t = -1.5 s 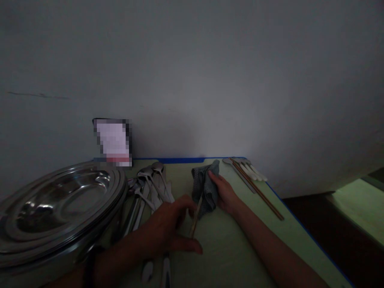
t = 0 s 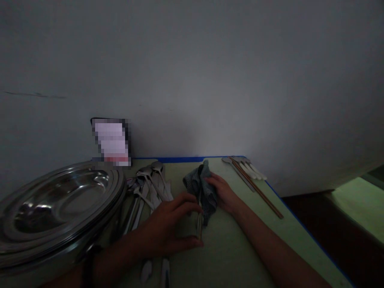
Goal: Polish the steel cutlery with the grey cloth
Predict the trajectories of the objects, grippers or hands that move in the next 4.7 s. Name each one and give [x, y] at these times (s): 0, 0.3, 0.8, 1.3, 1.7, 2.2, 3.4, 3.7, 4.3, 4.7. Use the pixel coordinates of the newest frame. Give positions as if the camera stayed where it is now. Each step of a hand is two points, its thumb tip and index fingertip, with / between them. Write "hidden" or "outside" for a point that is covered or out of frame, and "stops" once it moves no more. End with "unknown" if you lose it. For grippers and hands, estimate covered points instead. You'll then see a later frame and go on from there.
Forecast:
grey cloth: [202, 188] [204, 189] [202, 187] [202, 186] [205, 177] [203, 183] [203, 184] [201, 185] [205, 182] [202, 185]
steel spoon: [200, 206] [200, 202] [201, 200] [200, 197] [200, 198] [199, 202] [199, 203] [199, 202] [195, 191] [192, 185]
left hand: [199, 245]/[203, 214] [198, 240]/[203, 211] [198, 236]/[197, 230] [193, 229]/[204, 219] [190, 231]/[200, 229] [190, 239]/[198, 236] [191, 239]/[199, 237] [191, 239]/[200, 237] [188, 205]/[189, 201] [181, 200]/[183, 213]
right hand: [204, 179]/[201, 175] [208, 180]/[204, 174] [209, 178]/[206, 173] [210, 175]/[207, 172] [215, 169]/[210, 167] [208, 177]/[207, 169] [208, 177]/[206, 169] [204, 179]/[204, 170] [210, 169]/[209, 169] [206, 177]/[205, 172]

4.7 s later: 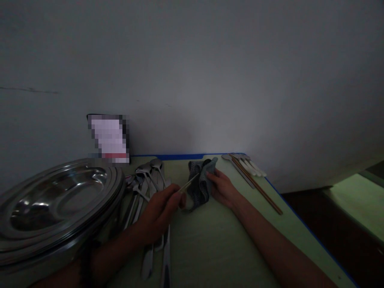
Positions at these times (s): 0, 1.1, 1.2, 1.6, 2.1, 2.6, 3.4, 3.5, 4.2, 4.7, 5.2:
steel spoon: [191, 182] [194, 192] [194, 194] [197, 197] [192, 183] [195, 182] [191, 178] [192, 182] [195, 189] [195, 192] [192, 197]
left hand: [181, 196]/[182, 209] [188, 210]/[181, 222] [188, 212]/[181, 223] [188, 217]/[183, 228] [178, 192]/[182, 209] [187, 197]/[188, 213] [179, 189]/[183, 205] [184, 194]/[183, 211] [191, 205]/[186, 219] [193, 209]/[187, 221] [187, 212]/[182, 223]
right hand: [205, 173]/[205, 168] [203, 172]/[202, 170] [205, 169]/[204, 168] [213, 163]/[209, 164] [208, 167]/[208, 167] [208, 166]/[208, 165] [207, 170]/[207, 166] [208, 171]/[208, 166] [209, 164]/[206, 165] [210, 164]/[206, 166] [208, 167]/[205, 172]

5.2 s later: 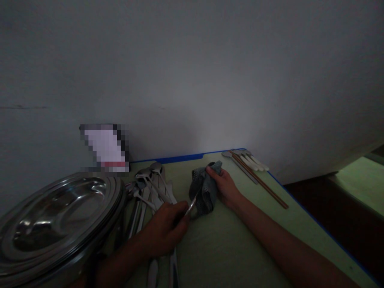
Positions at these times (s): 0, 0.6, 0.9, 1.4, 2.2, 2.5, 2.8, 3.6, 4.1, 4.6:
grey cloth: [205, 188] [206, 178] [205, 178] [198, 190] [199, 188] [216, 189] [214, 220] [245, 211] [237, 204] [241, 186]
steel spoon: [194, 200] [196, 194] [196, 195] [200, 185] [201, 187] [213, 182] [201, 209] [206, 201] [201, 195] [213, 186]
left hand: [189, 216]/[185, 227] [186, 208]/[186, 221] [189, 211]/[187, 225] [191, 204]/[189, 220] [193, 205]/[193, 219] [190, 199]/[185, 215] [184, 197]/[184, 197] [182, 194]/[188, 196] [175, 188]/[180, 188] [189, 201]/[192, 187]
right hand: [207, 167]/[206, 172] [220, 161]/[212, 160] [212, 164]/[210, 165] [206, 171]/[202, 178] [210, 168]/[204, 176] [212, 165]/[210, 178] [193, 211]/[201, 217] [219, 203]/[230, 208] [216, 197]/[225, 204] [232, 185]/[228, 184]

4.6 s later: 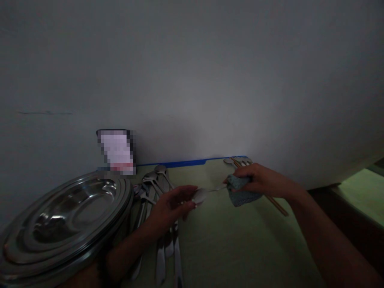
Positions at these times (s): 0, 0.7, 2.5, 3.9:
grey cloth: [242, 190] [226, 212] [253, 191] [224, 197]
steel spoon: [216, 190] [210, 198] [202, 186] [247, 169]
left hand: [194, 202]/[197, 190] [195, 206]/[198, 197] [188, 201]/[188, 204] [196, 213]/[200, 213]
right hand: [235, 189]/[231, 189] [210, 206]/[222, 210] [232, 184]/[239, 192] [243, 168]/[244, 171]

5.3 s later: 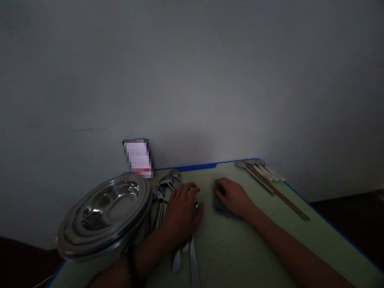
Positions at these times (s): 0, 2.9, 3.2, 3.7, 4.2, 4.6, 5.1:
grey cloth: [222, 205] hidden [219, 178] [219, 170] [214, 170] [206, 175] [217, 167]
steel spoon: hidden [197, 189] [198, 189] [201, 182] [204, 193] [206, 195] [212, 189]
left hand: [200, 204]/[202, 193] [200, 181]/[199, 174] [202, 183]/[196, 179] [202, 176]/[201, 180] [207, 184]/[209, 188] [209, 187]/[212, 194] [213, 193]/[215, 185]

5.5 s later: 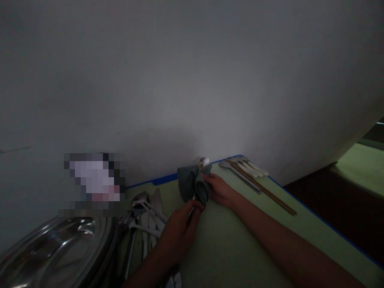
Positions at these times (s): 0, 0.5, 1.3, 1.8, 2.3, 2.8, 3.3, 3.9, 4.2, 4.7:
grey cloth: [193, 184] [203, 173] [203, 182] [201, 180] [195, 181] [203, 180] [198, 181] [202, 178] [201, 179] [199, 179]
steel spoon: [194, 200] [200, 199] [199, 203] [199, 203] [195, 203] [200, 207] stops
left hand: [197, 209]/[204, 211] [199, 222]/[209, 228] [201, 223]/[193, 243] [206, 225]/[199, 243] [205, 228]/[198, 246] [206, 235]/[200, 249] [207, 231]/[201, 247] [207, 234]/[200, 250] [207, 231]/[200, 244] [207, 233]/[200, 245]
right hand: [200, 172]/[197, 175] [210, 164]/[208, 163] [200, 175]/[200, 171] [206, 170]/[202, 170] [199, 177]/[197, 173] [205, 165]/[202, 168] [199, 172]/[198, 172] [207, 165]/[205, 166] [201, 168]/[200, 171] [200, 176]/[199, 170]

